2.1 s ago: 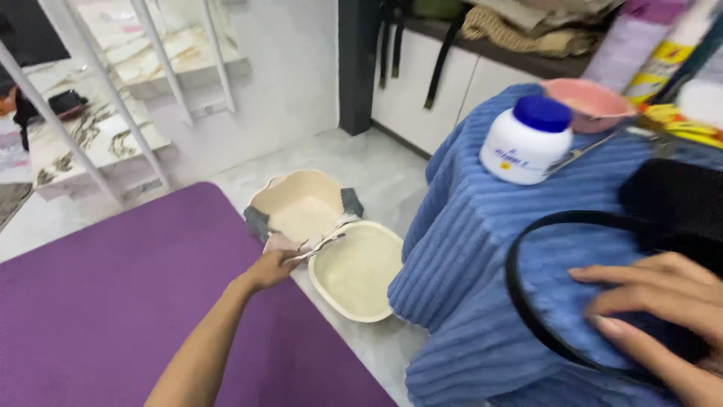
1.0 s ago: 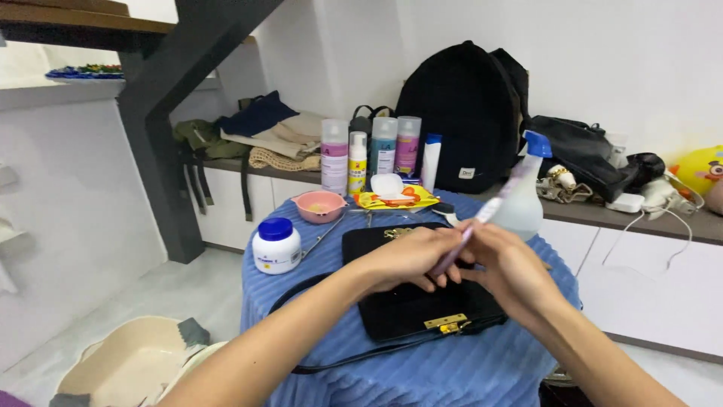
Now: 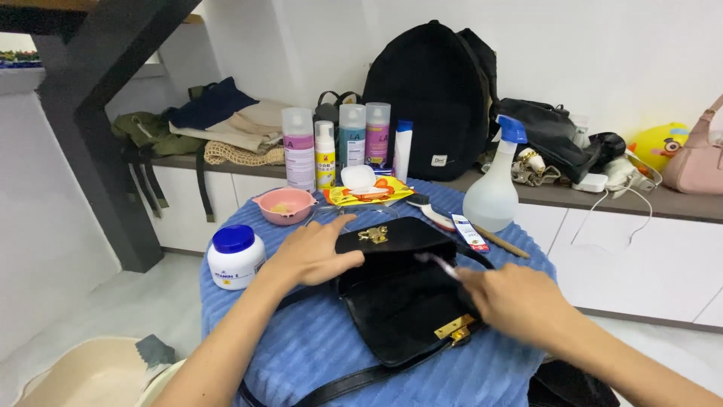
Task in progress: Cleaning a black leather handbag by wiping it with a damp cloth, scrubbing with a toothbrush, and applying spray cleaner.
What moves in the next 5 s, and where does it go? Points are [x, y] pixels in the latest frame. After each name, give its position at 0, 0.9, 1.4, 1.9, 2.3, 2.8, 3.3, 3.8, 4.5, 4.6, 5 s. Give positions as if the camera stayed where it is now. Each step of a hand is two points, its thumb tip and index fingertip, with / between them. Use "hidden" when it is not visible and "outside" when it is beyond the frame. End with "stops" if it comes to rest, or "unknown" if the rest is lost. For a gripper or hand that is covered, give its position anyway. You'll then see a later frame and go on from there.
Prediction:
purple and white toothbrush: [452, 272] [440, 273] [375, 293] [371, 296] [388, 281] [376, 282] [394, 266] [418, 258] [369, 303] [398, 289] [378, 317]
left hand: [362, 255]/[354, 214] [374, 254]/[355, 224] [372, 255]/[353, 230] [359, 252]/[345, 228] [359, 250]/[343, 230] [360, 249]/[341, 230] [362, 250]/[342, 232] [358, 251]/[341, 232] [360, 258]/[340, 236] stops
right hand: [469, 286]/[457, 272] [460, 293]/[446, 288] [399, 315]/[387, 305] [390, 314]/[370, 300] [411, 304]/[395, 296] [394, 304]/[390, 305] [404, 279]/[401, 275] [429, 267]/[437, 269] [391, 318]/[384, 312] [427, 307]/[426, 303] [398, 337]/[384, 322]

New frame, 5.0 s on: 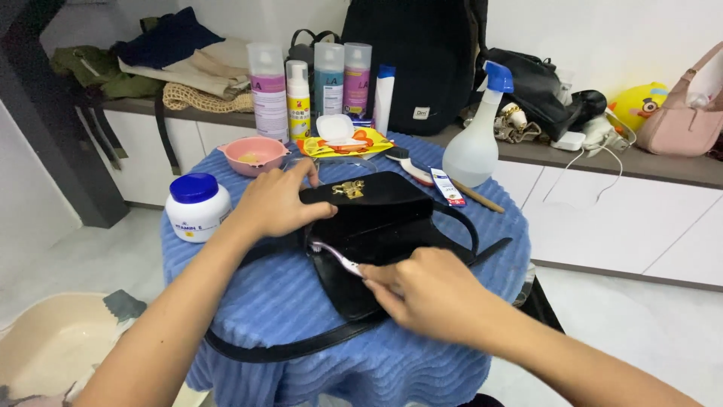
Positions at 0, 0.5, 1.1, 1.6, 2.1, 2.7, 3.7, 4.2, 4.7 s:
purple and white toothbrush: [352, 268] [359, 255] [349, 246] [347, 246] [443, 217] [417, 204] [411, 203] [409, 203] [428, 216]
left hand: [335, 210]/[310, 189] [334, 205]/[312, 186] [335, 201]/[311, 185] [337, 201]/[313, 187] [338, 200]/[311, 188] [335, 199]/[312, 188] [334, 186]/[309, 185] stops
right hand: [372, 286]/[359, 272] [383, 276]/[375, 267] [374, 264]/[363, 258] [363, 257]/[358, 254] [461, 233]/[458, 231] [427, 214]/[439, 217] [418, 210]/[423, 211] [417, 208]/[415, 206] [438, 229]/[436, 227]

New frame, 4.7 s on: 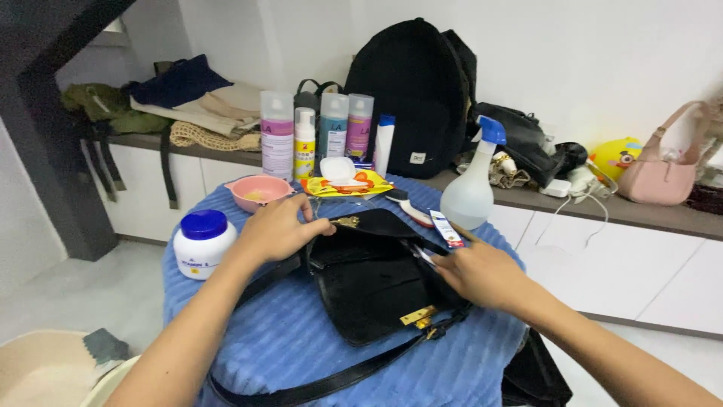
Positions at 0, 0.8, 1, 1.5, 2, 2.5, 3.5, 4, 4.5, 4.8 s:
purple and white toothbrush: [427, 258] [403, 249] [405, 255] [420, 261] [427, 258] [415, 257] [398, 253] [401, 256] [400, 266] [382, 248]
right hand: [438, 271]/[435, 268] [411, 256]/[409, 256] [413, 266]/[426, 265] [430, 275]/[443, 282] [434, 269]/[448, 273] [424, 272]/[440, 277] [411, 267]/[413, 267] [404, 267]/[434, 275] [416, 277]/[404, 270] [387, 252]/[387, 254]

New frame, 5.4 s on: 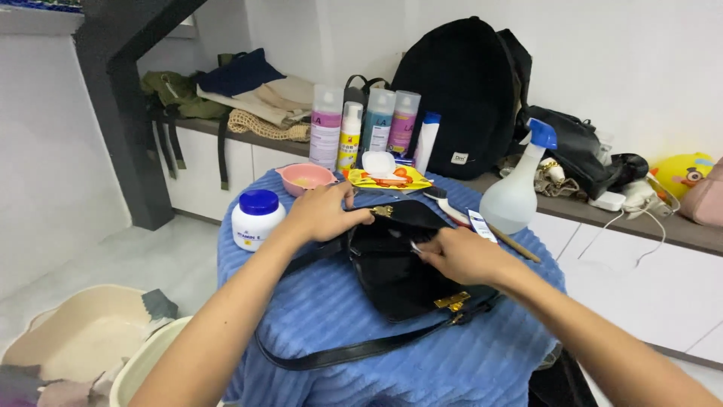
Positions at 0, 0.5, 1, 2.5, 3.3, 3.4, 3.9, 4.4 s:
purple and white toothbrush: [416, 249] [419, 246] [410, 246] [400, 246] [402, 250] [393, 247] stops
left hand: [377, 218]/[350, 210] [377, 214]/[349, 213] [376, 216]/[343, 222] stops
right hand: [421, 256]/[426, 259] [423, 253]/[425, 255] [416, 258]/[419, 258] [404, 254]/[407, 258] [413, 255]/[410, 257] [395, 249]/[394, 250] [388, 252]/[389, 252] [388, 258]/[389, 250]

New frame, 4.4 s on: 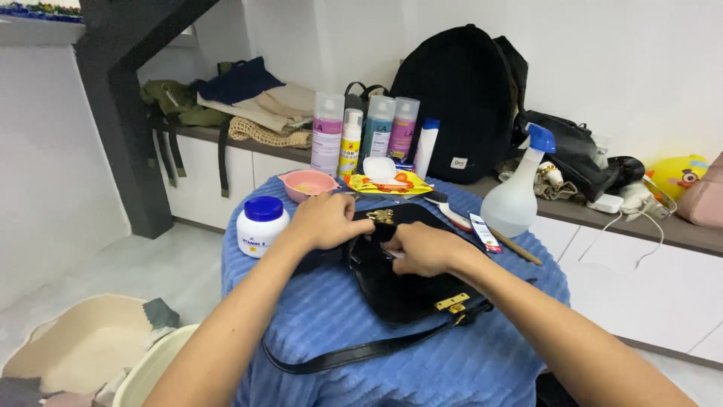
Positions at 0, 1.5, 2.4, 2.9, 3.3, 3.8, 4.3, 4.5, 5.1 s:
purple and white toothbrush: [394, 253] [404, 257] [392, 262] [377, 261] [373, 264] [435, 277] [425, 289] [491, 275] [471, 288]
black leather handbag with gold clasp: [411, 266] [426, 280] [425, 281] [421, 280] stops
left hand: [380, 226]/[348, 227] [387, 214]/[367, 224] [387, 220]/[363, 225] [386, 219]/[361, 223] [386, 219]/[360, 223] [387, 224]/[361, 224] [380, 224]/[356, 224] stops
right hand: [393, 264]/[393, 255] [416, 272]/[401, 257] [392, 279]/[384, 265] [382, 275]/[378, 262] [381, 277]/[376, 266] [449, 293]/[421, 271] [430, 310]/[410, 281] [510, 286]/[482, 267] [478, 303]/[453, 278]

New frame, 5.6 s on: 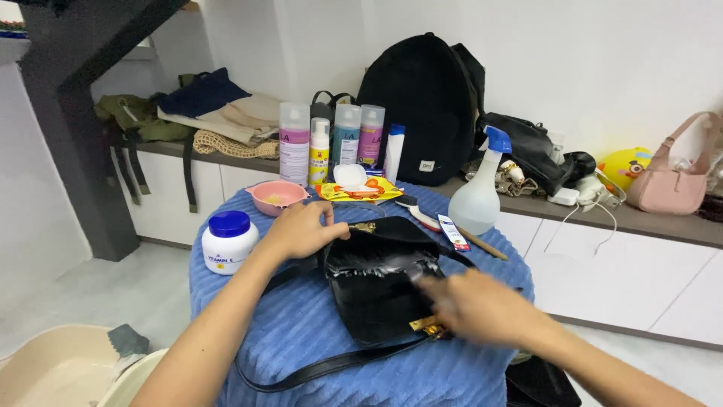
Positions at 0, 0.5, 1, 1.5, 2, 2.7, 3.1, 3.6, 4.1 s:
purple and white toothbrush: [434, 291] [449, 276] [430, 292] [429, 262] [430, 260] [423, 264] [411, 264] [378, 266] [350, 266]
right hand: [439, 313]/[423, 299] [453, 288]/[441, 274] [434, 304]/[409, 277] [436, 277]/[427, 266] [442, 276]/[424, 261] [434, 272]/[425, 261] [423, 274]/[419, 264] [391, 278]/[379, 261] [359, 277]/[349, 265]

